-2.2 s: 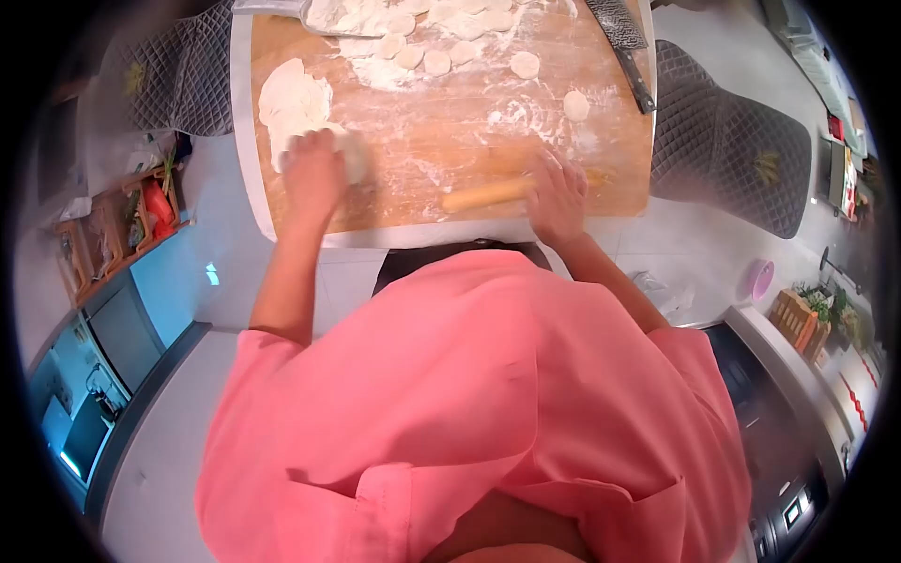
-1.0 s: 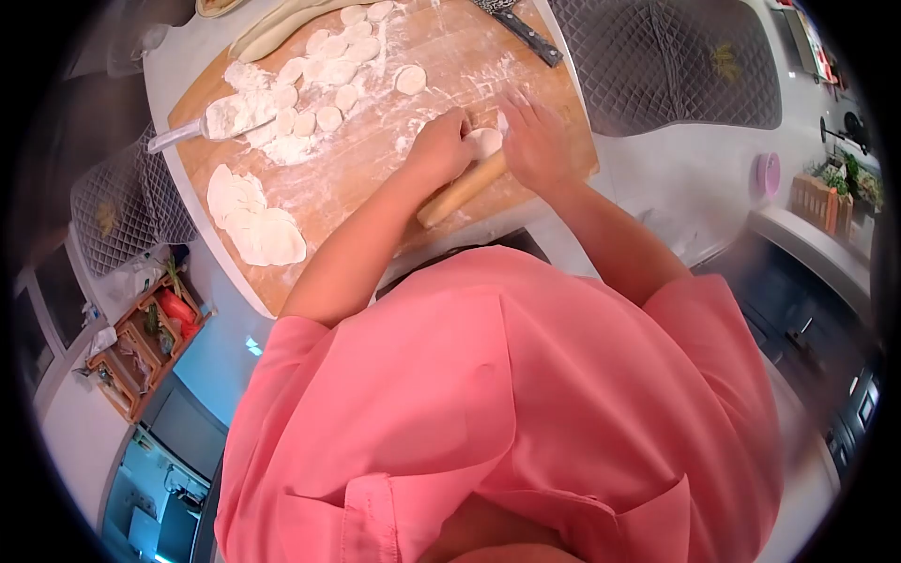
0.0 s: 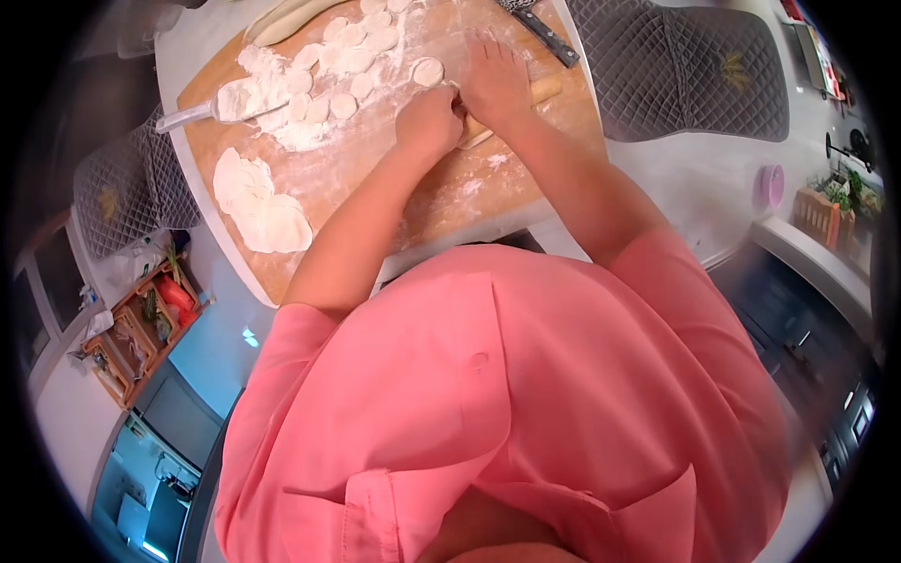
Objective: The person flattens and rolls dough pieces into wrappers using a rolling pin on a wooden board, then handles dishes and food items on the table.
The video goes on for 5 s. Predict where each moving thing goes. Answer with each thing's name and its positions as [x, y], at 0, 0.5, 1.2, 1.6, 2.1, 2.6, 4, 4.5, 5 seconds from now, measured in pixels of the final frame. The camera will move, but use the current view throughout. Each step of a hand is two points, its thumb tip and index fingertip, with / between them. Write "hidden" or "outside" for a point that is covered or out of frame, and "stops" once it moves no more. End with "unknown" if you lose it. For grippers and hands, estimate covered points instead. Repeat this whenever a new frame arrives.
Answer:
wooden rolling pin: [493, 120] [477, 145] [469, 117] [459, 117] [455, 123] [449, 136] [476, 106] [465, 123] [462, 147]
round dough piece: [470, 125] [454, 121] [436, 128] [422, 126] [411, 123] [403, 133] [284, 221] stops
round dough piece: [428, 72] [428, 72] [428, 72] [428, 72] [428, 72] [428, 72] [465, 118] [449, 103] [442, 122]
left hand: [457, 111]/[453, 109] [437, 116]/[434, 110] [421, 121]/[417, 114] [415, 123]/[409, 118] [399, 119]/[398, 114] [379, 138]/[381, 129] [457, 98]/[451, 95] [431, 102]/[432, 96] [420, 108]/[419, 106]
right hand: [479, 80]/[474, 45] [476, 97]/[472, 61] [443, 84]/[442, 46] [435, 88]/[426, 47] [426, 91]/[429, 51] [423, 109]/[429, 73] [471, 64]/[458, 32] [461, 74]/[454, 45] [469, 100]/[460, 67]

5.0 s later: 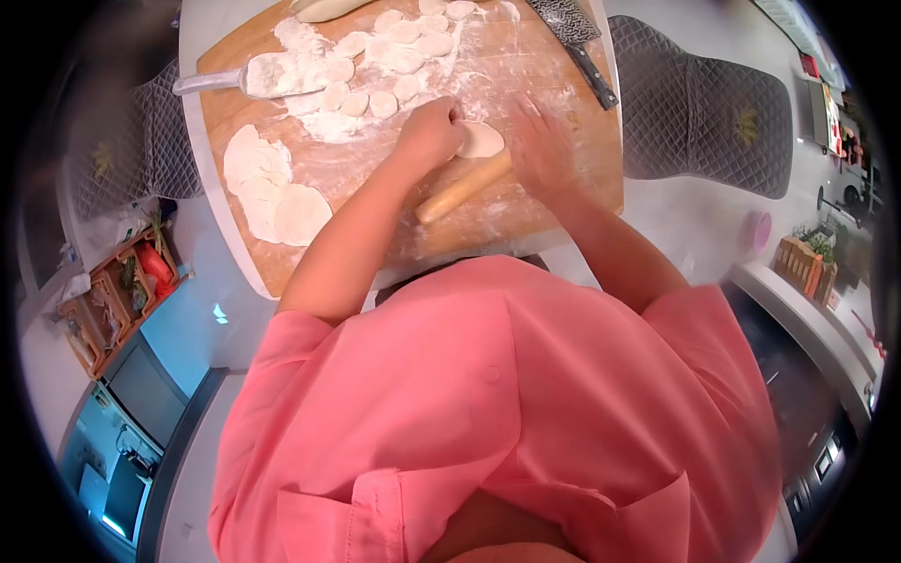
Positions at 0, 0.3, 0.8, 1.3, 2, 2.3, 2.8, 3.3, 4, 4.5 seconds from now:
wooden rolling pin: [496, 169] [489, 126] [480, 157] [471, 154] [463, 138] [457, 116] [478, 171] [519, 114] [515, 151] [523, 164]
round dough piece: [477, 139] [464, 120] [448, 128] [439, 133] [426, 125] [422, 127] [360, 132] [301, 201] stops
round dough piece: [405, 89] [405, 89] [405, 89] [405, 89] [405, 89] [405, 89] [405, 89] [514, 110] [504, 129] [484, 106]
left hand: [461, 123]/[458, 119] [455, 113]/[450, 111] [431, 113]/[427, 113] [419, 122]/[417, 115] [407, 117]/[404, 116] [407, 126]/[403, 121] [392, 127]/[371, 101] [511, 107]/[510, 99] [498, 118]/[489, 118] [486, 104]/[484, 104]
right hand: [510, 125]/[508, 90] [482, 88]/[481, 53] [488, 119]/[486, 85] [475, 117]/[472, 81] [448, 104]/[449, 64] [429, 85]/[430, 48] [482, 169]/[480, 142] [513, 75]/[507, 57] [528, 113]/[520, 82] [541, 148]/[533, 119]

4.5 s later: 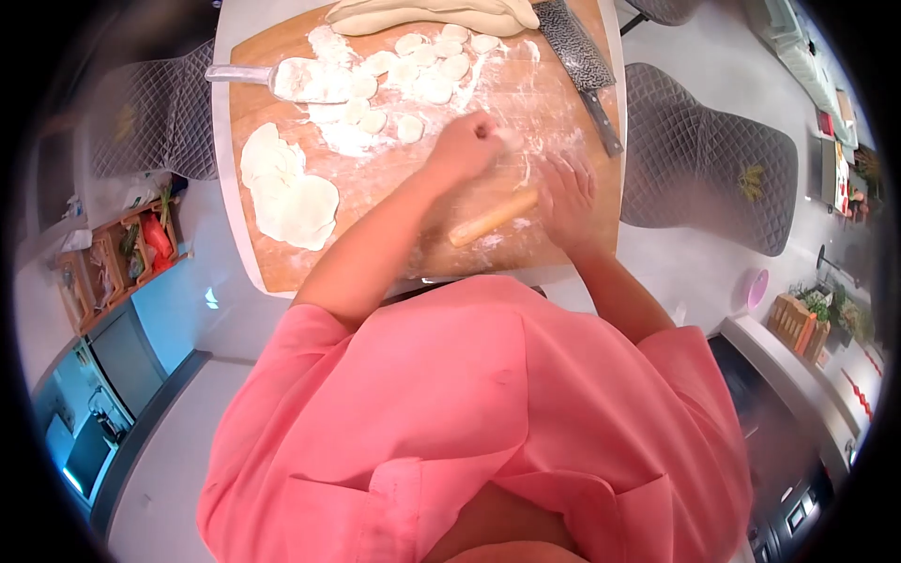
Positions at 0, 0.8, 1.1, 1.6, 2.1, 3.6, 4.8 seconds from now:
wooden rolling pin: [524, 201] [516, 188] [503, 189] [498, 174] [496, 152] [490, 208] [513, 195]
round dough piece: [496, 141] [461, 151] [481, 171] [470, 165] [461, 167] [433, 184] [313, 194]
round dough piece: [410, 128] [410, 128] [410, 128] [410, 128] [410, 128] [410, 128] [516, 177]
left hand: [498, 139]/[496, 139] [454, 152]/[449, 148] [473, 169]/[466, 162] [457, 160]/[459, 155] [450, 156]/[445, 149] [422, 160]/[423, 160] [509, 185]/[515, 167]
right hand: [544, 188]/[540, 160] [536, 164]/[534, 140] [505, 162]/[505, 125] [495, 152]/[495, 114] [464, 121]/[468, 85] [473, 194]/[477, 154] [528, 157]/[526, 129]

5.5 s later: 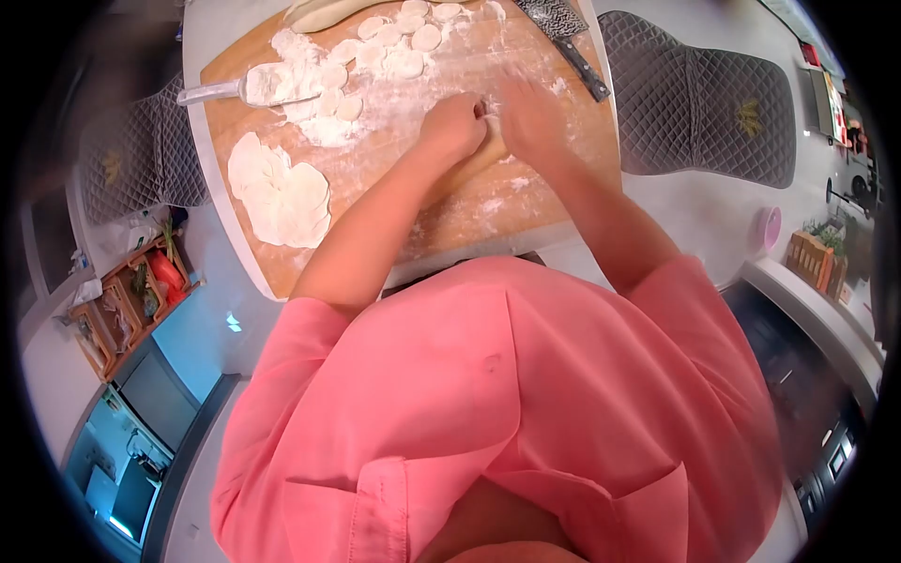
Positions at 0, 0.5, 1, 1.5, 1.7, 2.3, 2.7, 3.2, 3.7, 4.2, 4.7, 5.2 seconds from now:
wooden rolling pin: [497, 148] [491, 174] [480, 138] [468, 138] [481, 181] [470, 153] [465, 161] [466, 140] [461, 137] [469, 194] [476, 194] [468, 194]
round dough piece: [489, 129] [476, 148] [457, 132] [449, 137] [453, 161] [454, 136] [453, 140] [441, 128] [441, 138] [316, 188] [288, 213] [291, 219]
left hand: [479, 122]/[476, 118] [460, 135]/[459, 131] [448, 134]/[447, 130] [434, 127]/[433, 127] [428, 138]/[428, 139] [444, 137]/[442, 134] [438, 136]/[438, 133] [426, 134]/[428, 129] [425, 134]/[422, 131] [318, 198]/[300, 179] [338, 252]/[321, 208] [386, 124]/[344, 98]
right hand: [512, 105]/[505, 72] [511, 130]/[506, 95] [478, 99]/[471, 65] [466, 101]/[461, 67] [490, 155]/[488, 119] [472, 125]/[468, 90] [477, 129]/[476, 94] [450, 101]/[456, 67] [444, 101]/[446, 68] [488, 186]/[479, 160] [481, 183]/[481, 159] [482, 199]/[479, 169]

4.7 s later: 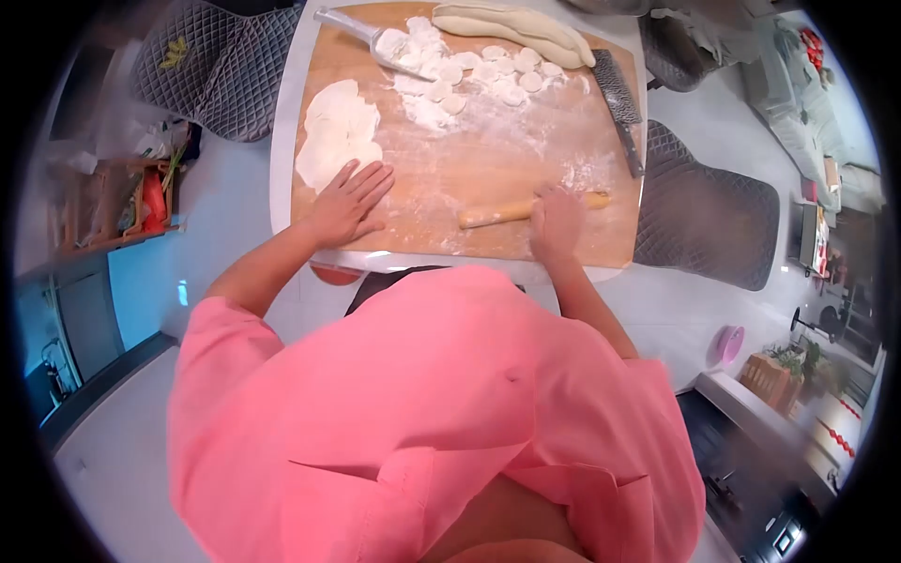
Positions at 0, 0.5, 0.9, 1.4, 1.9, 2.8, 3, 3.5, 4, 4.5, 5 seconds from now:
wooden rolling pin: [536, 210] [532, 207] [533, 204] [536, 199] [550, 187] [550, 187] [550, 187] [537, 189] [541, 191] [544, 209] [549, 214]
round dough piece: [453, 103] [462, 101] [513, 166] stops
round dough piece: [439, 90] [439, 90] [439, 90] [439, 90] [510, 137] [536, 145] [521, 143] [502, 140] [542, 133] stops
round dough piece: hidden hidden hidden hidden hidden [484, 121] [484, 121] [503, 127] [525, 118] stops
left hand: [384, 221]/[392, 173] [481, 130]/[454, 94] [437, 104]/[411, 78] [487, 146]/[480, 119] [508, 145]/[503, 130] [525, 136]/[524, 136] [505, 138]/[505, 138] [493, 146]/[484, 136] [482, 164]/[485, 122] [494, 208]/[512, 177] [520, 199]/[540, 172]
right hand: [534, 208]/[540, 189] [529, 222]/[539, 194] [530, 220]/[539, 193] [530, 218]/[540, 191] [538, 188]/[547, 167] [544, 142]/[530, 143] [536, 159]/[532, 151] [541, 208]/[540, 180] [542, 208]/[542, 184] [544, 224]/[540, 201] [551, 228]/[547, 204]

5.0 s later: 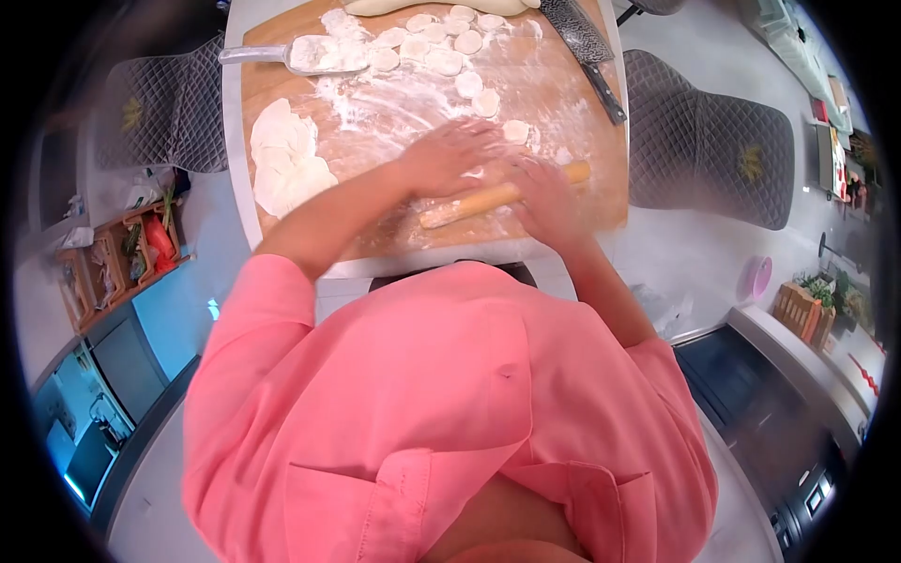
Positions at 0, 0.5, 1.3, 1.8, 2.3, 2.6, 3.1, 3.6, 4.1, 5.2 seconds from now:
wooden rolling pin: [507, 194] [513, 200] [478, 187] [475, 169] [466, 154] [462, 176] [454, 156] [458, 159] [466, 195] [481, 213]
round dough piece: [515, 132] [511, 141] [463, 171] [458, 158] [456, 167] [450, 160] [447, 168] [450, 169] [441, 168] [329, 201]
left hand: [480, 177]/[499, 141] [512, 165]/[530, 137] [461, 165]/[453, 160] [453, 159]/[446, 154] [443, 146]/[441, 140] [438, 159]/[438, 157] [435, 150]/[435, 146] [440, 145]/[438, 141] [430, 145]/[430, 146] [348, 183]/[343, 181]
right hand: [520, 202]/[510, 177] [518, 210]/[513, 183] [489, 151]/[488, 113] [483, 135]/[485, 96] [467, 105]/[477, 69] [473, 137]/[484, 101] [455, 114]/[469, 81] [461, 120]/[474, 83] [471, 165]/[477, 127] [488, 216]/[484, 186]

